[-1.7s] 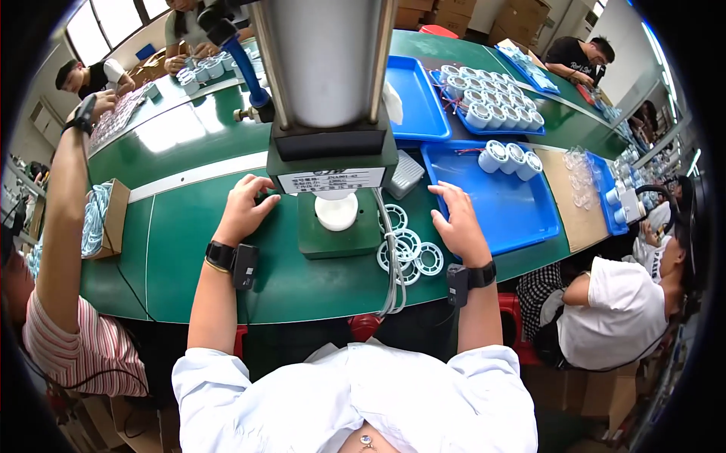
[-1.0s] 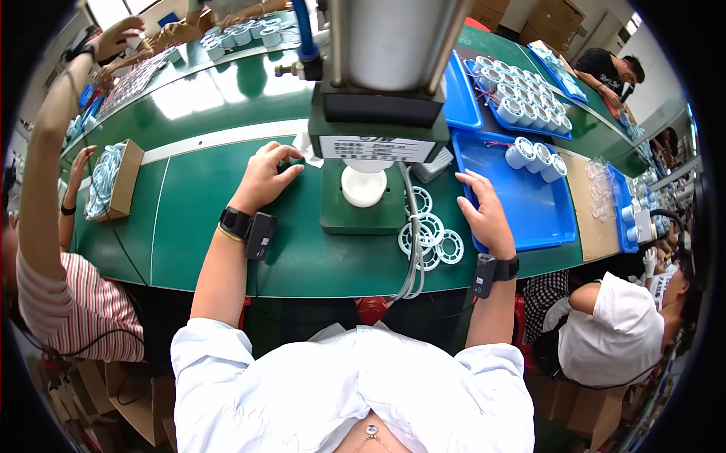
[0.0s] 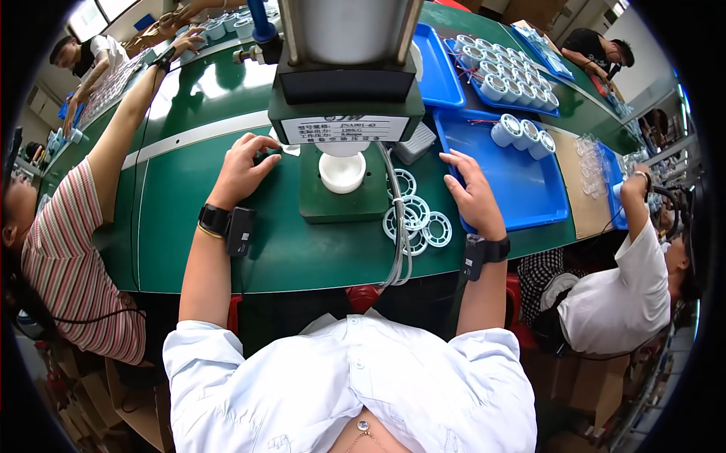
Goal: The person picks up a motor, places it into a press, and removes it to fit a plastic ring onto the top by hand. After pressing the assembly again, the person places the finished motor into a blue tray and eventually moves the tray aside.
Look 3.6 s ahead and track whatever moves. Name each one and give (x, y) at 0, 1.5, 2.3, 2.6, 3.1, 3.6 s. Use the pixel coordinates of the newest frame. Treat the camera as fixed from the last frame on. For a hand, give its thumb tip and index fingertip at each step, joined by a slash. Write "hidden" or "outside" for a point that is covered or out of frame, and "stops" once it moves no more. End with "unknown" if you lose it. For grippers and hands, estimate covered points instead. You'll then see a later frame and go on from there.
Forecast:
left hand: (277, 157)/(275, 148) (270, 144)/(272, 143) (263, 150)/(260, 147) (265, 150)/(263, 146) stops

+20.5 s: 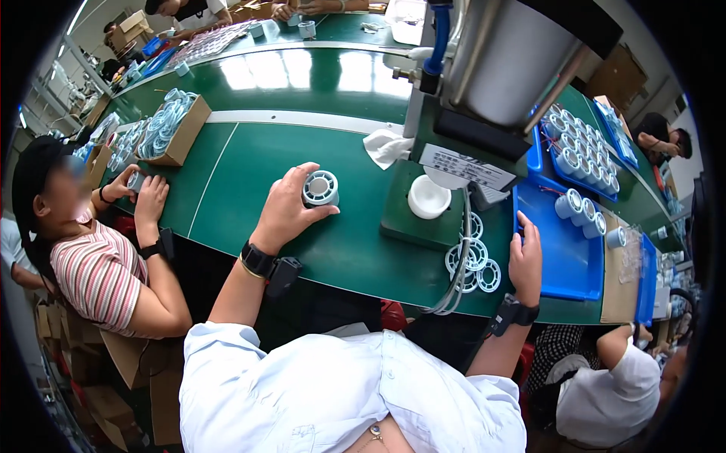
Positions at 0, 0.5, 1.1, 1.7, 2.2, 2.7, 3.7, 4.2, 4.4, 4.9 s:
light blue cylindrical motor: (320, 189) (395, 178) (433, 192) (428, 198) (491, 199) (544, 201) (555, 204) stops
light blue cylindrical motor: hidden hidden hidden (195, 169) (230, 173) (268, 178) (431, 199) (432, 197) (471, 197) (537, 200)
left hand: (330, 207)/(318, 169) (400, 204)/(397, 169) (434, 213)/(427, 175) (345, 178)/(344, 156) (233, 150)/(222, 134) (276, 191)/(267, 162) (392, 179)/(389, 158) (364, 181)/(363, 171) stops
right hand: (519, 235)/(521, 214) (518, 235)/(521, 215) (517, 223)/(523, 197) (479, 211)/(481, 190) (451, 188)/(468, 156) (530, 212)/(549, 182) (482, 214)/(484, 191) (426, 202)/(439, 179) (464, 187)/(482, 163) (536, 211)/(553, 189)

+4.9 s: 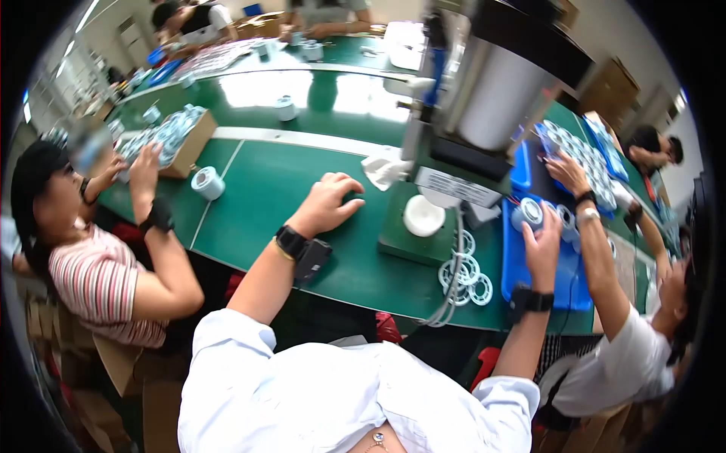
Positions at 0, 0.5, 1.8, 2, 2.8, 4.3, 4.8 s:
light blue cylindrical motor: (208, 182) (219, 187) (422, 216) (422, 216) (565, 248) (577, 263) (577, 263)
light blue cylindrical motor: hidden hidden hidden hidden hidden (249, 188) (429, 206)
left hand: (358, 203)/(358, 193) (222, 197)/(221, 165) (358, 186)/(354, 172) (347, 193)/(346, 181) (341, 195)/(346, 185) (255, 198)/(248, 171) (434, 227)/(429, 185)
right hand: (527, 226)/(543, 204) (512, 244)/(513, 227) (474, 229)/(475, 209) (475, 221)/(479, 201) (558, 247)/(575, 241) (499, 243)/(495, 239) (496, 241)/(492, 237)

